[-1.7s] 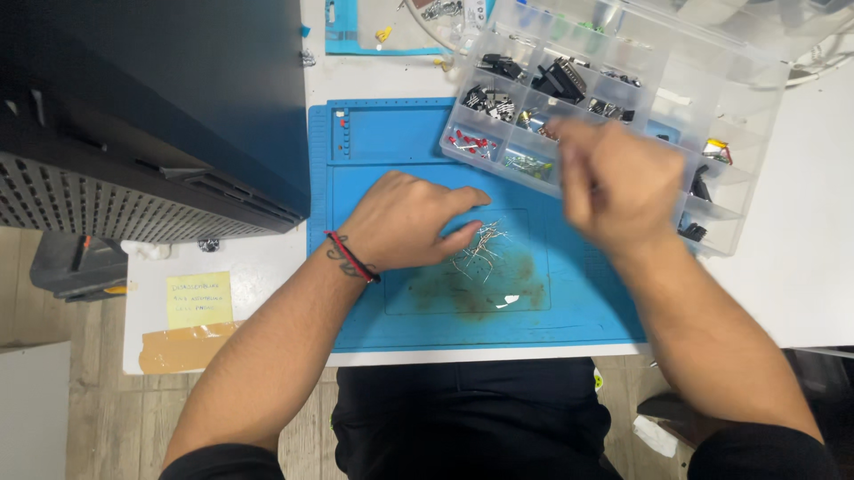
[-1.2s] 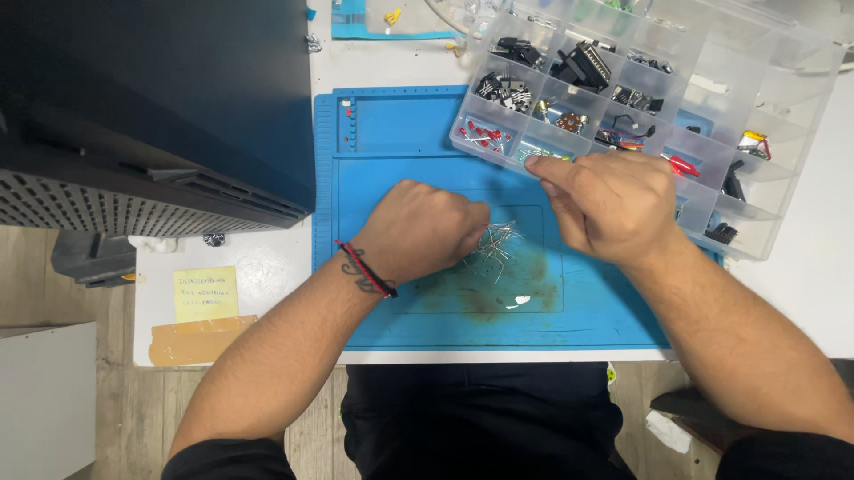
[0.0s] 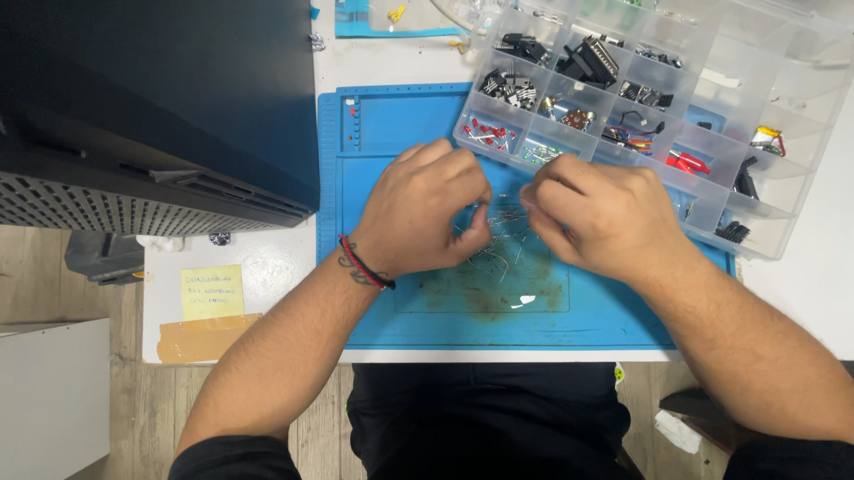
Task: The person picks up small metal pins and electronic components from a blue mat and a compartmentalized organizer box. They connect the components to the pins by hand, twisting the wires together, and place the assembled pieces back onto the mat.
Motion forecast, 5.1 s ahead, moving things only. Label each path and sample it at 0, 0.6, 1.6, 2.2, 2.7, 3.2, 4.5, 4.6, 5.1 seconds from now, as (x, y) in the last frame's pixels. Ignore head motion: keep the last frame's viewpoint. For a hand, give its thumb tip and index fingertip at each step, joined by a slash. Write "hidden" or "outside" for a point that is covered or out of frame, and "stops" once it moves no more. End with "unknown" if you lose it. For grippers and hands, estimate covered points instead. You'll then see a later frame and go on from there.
small resistor with wire leads: (504, 204) (514, 195) (516, 191) (535, 165) outside hidden hidden hidden hidden
small resistor with wire leads: hidden hidden hidden hidden hidden hidden (470, 215) (475, 206) (524, 208)
left hand: (489, 204)/(474, 206) (495, 189)/(502, 191) (501, 193)/(504, 188) (499, 191)/(501, 160) (497, 200)/(483, 195) (499, 216)/(472, 213) (448, 215)/(434, 229) (458, 210)/(444, 218) (518, 207)/(525, 209)
right hand: (528, 195)/(557, 215) (525, 194)/(530, 199) (534, 186)/(536, 191) (553, 166)/(561, 171) (826, 6)/(807, 14) outside/(788, 14) (548, 188)/(553, 204) (547, 191)/(547, 202) (528, 205)/(530, 201)

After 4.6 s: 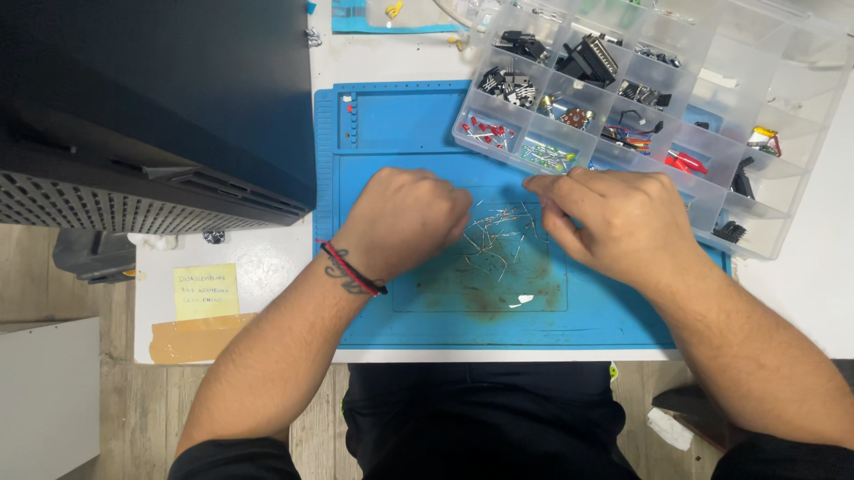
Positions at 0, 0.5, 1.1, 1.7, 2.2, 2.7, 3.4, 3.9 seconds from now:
small resistor with wire leads: (474, 205) (525, 208) (528, 214) (528, 219) (521, 206) (525, 209) stops
left hand: (457, 209)/(443, 217) (519, 206)/(525, 209) (520, 211)/(523, 212) (521, 220)/(524, 221) (514, 209)/(511, 211) (515, 210)/(525, 202) (521, 222)/(519, 214) (517, 214)/(515, 215)
right hand: (547, 190)/(547, 201) (528, 205)/(531, 201) (527, 210)/(537, 211) (532, 217)/(536, 218) (595, 204)/(600, 205) (532, 205)/(540, 205) (515, 217)/(523, 212) (526, 215)/(530, 207)

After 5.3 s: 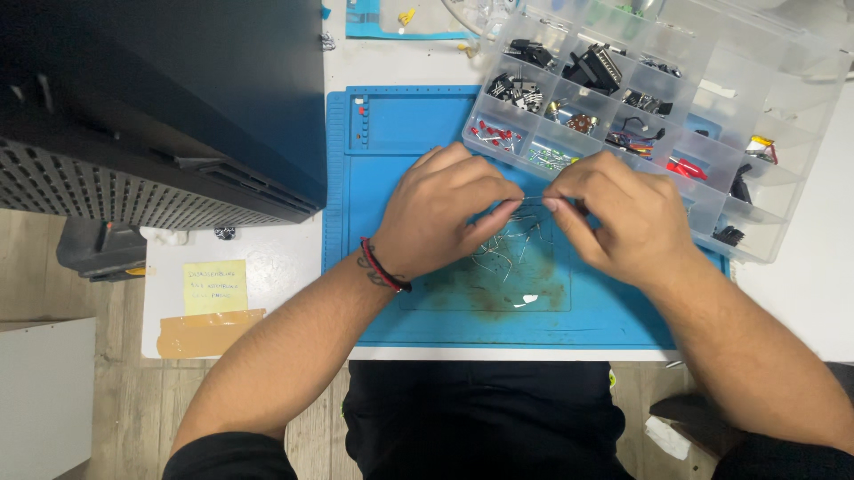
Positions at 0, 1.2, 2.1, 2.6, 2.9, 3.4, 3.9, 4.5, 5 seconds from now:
small resistor with wire leads: hidden hidden hidden (517, 220) (518, 212) (529, 205) (530, 208) (534, 205) (535, 200)
left hand: (513, 203)/(518, 197) (496, 226)/(499, 209) (499, 216)/(483, 218) (507, 216)/(491, 218) (513, 222)/(507, 211) (516, 207)/(521, 206) (521, 204)/(524, 194) (522, 205)/(528, 200) (522, 202)/(526, 194)
right hand: (545, 196)/(552, 197) (643, 114)/(665, 64) (535, 226)/(523, 205) (529, 223)/(531, 218) (537, 215)/(541, 219) (538, 204)/(547, 218) (540, 210)/(543, 212) (544, 203)/(543, 204) (550, 194)/(546, 199)

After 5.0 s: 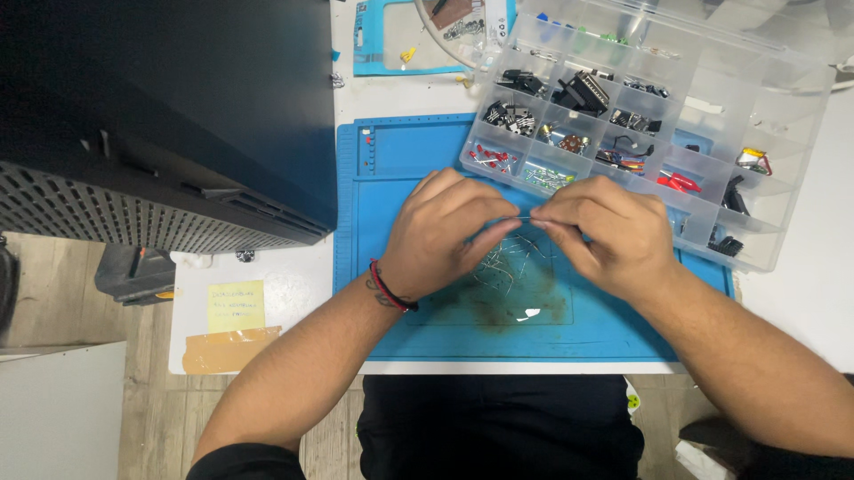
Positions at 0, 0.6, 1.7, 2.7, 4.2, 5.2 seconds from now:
small resistor with wire leads: (524, 219) (529, 215) (625, 139) hidden hidden hidden
left hand: (513, 221)/(515, 213) (511, 216)/(524, 219) (499, 233)/(499, 221) (493, 241)/(488, 235) (522, 243)/(514, 243) (525, 242)/(536, 235)
right hand: (539, 212)/(535, 217) (533, 209)/(532, 220) (642, 134)/(648, 142) (631, 124)/(634, 107) (535, 244)/(544, 247) (539, 236)/(544, 236)

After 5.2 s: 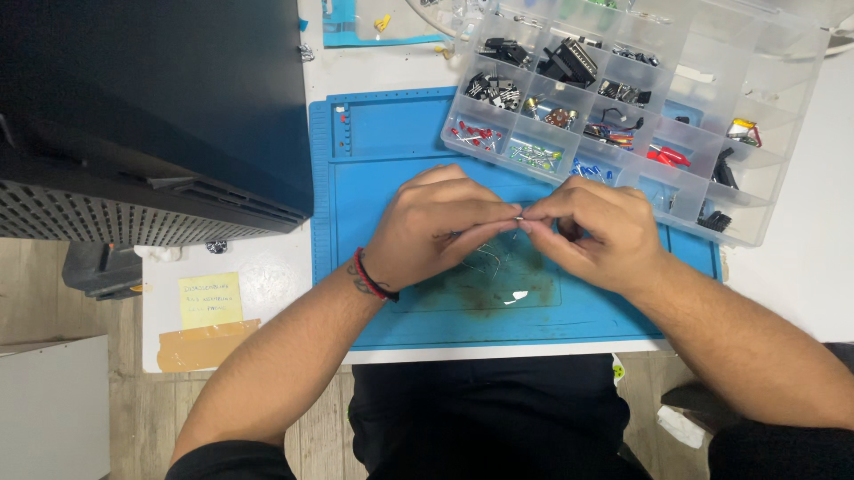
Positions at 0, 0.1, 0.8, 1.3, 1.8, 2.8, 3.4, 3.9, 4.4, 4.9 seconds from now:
small resistor with wire leads: (519, 217) (519, 214) (518, 217) (515, 218) (513, 215) (529, 195) (509, 221) (507, 208) (511, 216) (511, 225)
left hand: (510, 224)/(522, 216) (507, 215)/(518, 213) (506, 215)/(512, 212) (505, 216)/(509, 213) (507, 216)/(506, 212) (466, 204)/(467, 207) (463, 199)/(457, 206) (496, 209)/(489, 207) (504, 214)/(500, 213) (503, 217)/(489, 222)
right hand: (525, 216)/(530, 216) (522, 217)/(528, 211) (520, 215)/(525, 211) (521, 213)/(521, 217) (521, 214)/(519, 216) (548, 191)/(562, 178) (522, 210)/(523, 209) (522, 211)/(519, 204) (519, 213)/(519, 212) (523, 212)/(520, 218)

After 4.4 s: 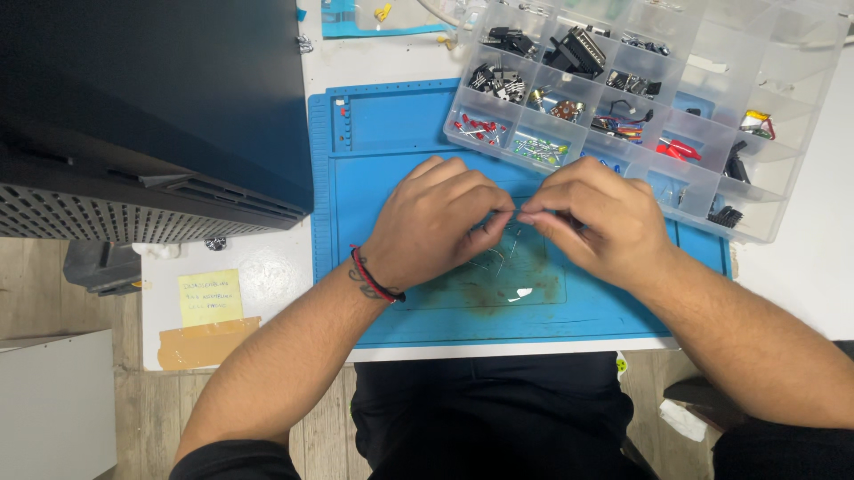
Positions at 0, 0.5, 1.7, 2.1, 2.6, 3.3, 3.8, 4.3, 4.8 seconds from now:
left hand: (509, 210)/(504, 209) (507, 212)/(494, 218) (512, 211)/(510, 208) (507, 200)/(512, 197) (514, 207)/(525, 200) (510, 214)/(517, 208) (512, 216)/(520, 212) (510, 216)/(519, 211) (512, 209)/(517, 205)
right hand: (524, 209)/(525, 207) (528, 208)/(526, 213) (530, 209)/(530, 194) (539, 198)/(549, 157) (532, 204)/(538, 199) (532, 215)/(540, 211) (531, 220)/(542, 219) (531, 217)/(540, 217) (536, 202)/(540, 200)

